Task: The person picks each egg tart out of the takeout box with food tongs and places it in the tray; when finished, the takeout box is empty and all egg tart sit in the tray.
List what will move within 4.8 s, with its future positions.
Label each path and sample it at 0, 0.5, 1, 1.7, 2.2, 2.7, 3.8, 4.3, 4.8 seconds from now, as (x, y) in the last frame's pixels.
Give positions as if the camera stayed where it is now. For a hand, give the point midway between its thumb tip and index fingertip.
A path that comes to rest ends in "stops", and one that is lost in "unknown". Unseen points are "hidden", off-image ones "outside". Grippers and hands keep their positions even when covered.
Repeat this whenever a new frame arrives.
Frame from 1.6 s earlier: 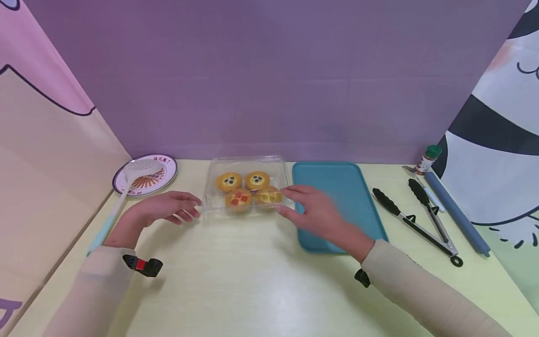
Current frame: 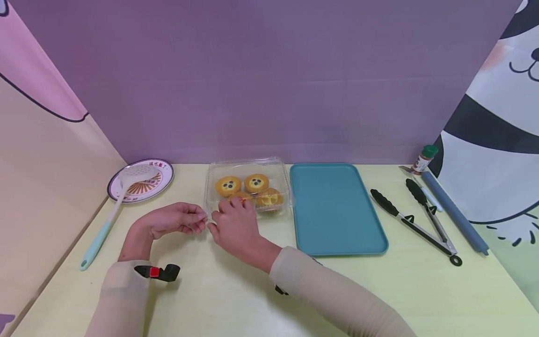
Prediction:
right hand: (206, 220) (205, 218) (204, 216) (207, 209) (207, 206) (207, 204) (204, 189) (205, 177) (205, 168)

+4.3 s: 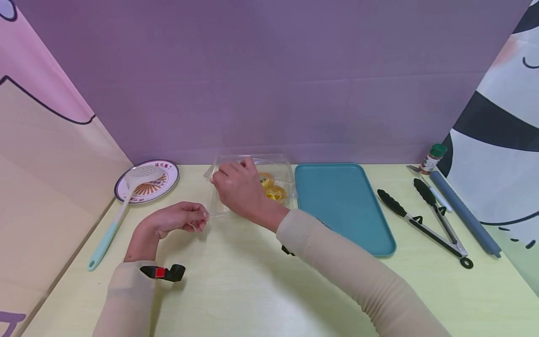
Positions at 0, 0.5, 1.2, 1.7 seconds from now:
clear plastic hinged takeout box: (252, 183) (253, 182) (253, 176) (252, 170)
right hand: (210, 178) (210, 168) (206, 150) (209, 131)

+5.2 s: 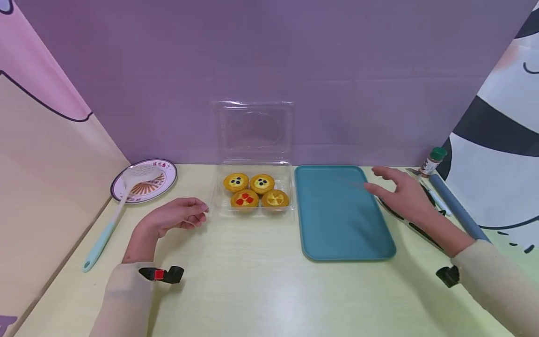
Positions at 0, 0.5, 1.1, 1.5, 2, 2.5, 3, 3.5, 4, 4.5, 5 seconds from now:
black-tipped metal food tongs: (427, 221) (427, 221) (428, 222) (428, 223) (428, 223) (428, 221) (430, 207) (415, 185) (385, 175) (361, 174) (340, 172)
right hand: (359, 177) (414, 206) (415, 218) (415, 218) (415, 218) (416, 214) (417, 199) (404, 178) (369, 173) (345, 172) (324, 169)

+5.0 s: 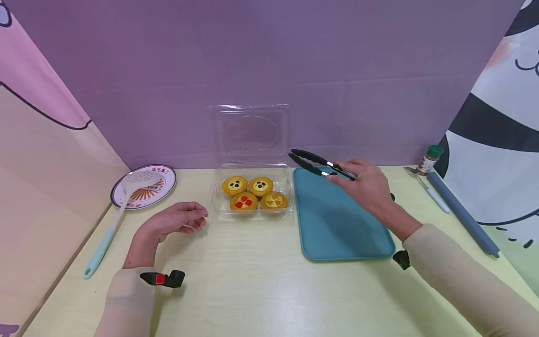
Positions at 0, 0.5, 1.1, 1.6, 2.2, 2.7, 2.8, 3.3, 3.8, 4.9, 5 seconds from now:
black-tipped metal food tongs: (337, 172) (320, 172) (305, 181) (288, 185) (276, 187) (273, 186) (273, 186) (271, 186) stops
right hand: (322, 170) (306, 170) (290, 178) (273, 179) (258, 182) (254, 180) (254, 180) (252, 184) stops

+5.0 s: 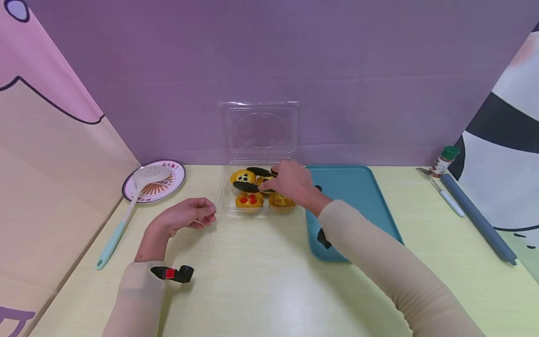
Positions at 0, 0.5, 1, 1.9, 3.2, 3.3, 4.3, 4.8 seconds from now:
black-tipped metal food tongs: (277, 183) (278, 182) (295, 179) (334, 178) (360, 189) (359, 189) (353, 188) (353, 188)
egg tart with dark berries: (243, 179) (243, 177) (255, 172) (293, 166) (326, 179) (325, 179) (321, 177) (320, 177)
right hand: (258, 184) (260, 177) (277, 174) (320, 173) (346, 184) (346, 185) (341, 183) (340, 183)

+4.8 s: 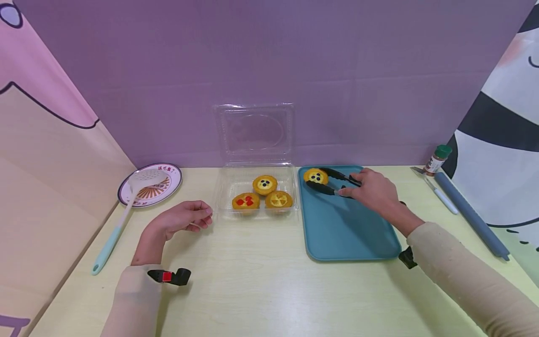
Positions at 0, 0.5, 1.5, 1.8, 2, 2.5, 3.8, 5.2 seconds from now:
black-tipped metal food tongs: (348, 188) (347, 188) (347, 188) (347, 188) (348, 187) (346, 184) (299, 184) (295, 187)
right hand: (335, 183) (336, 184) (336, 184) (336, 183) (336, 182) (335, 179) (281, 180) (280, 190)

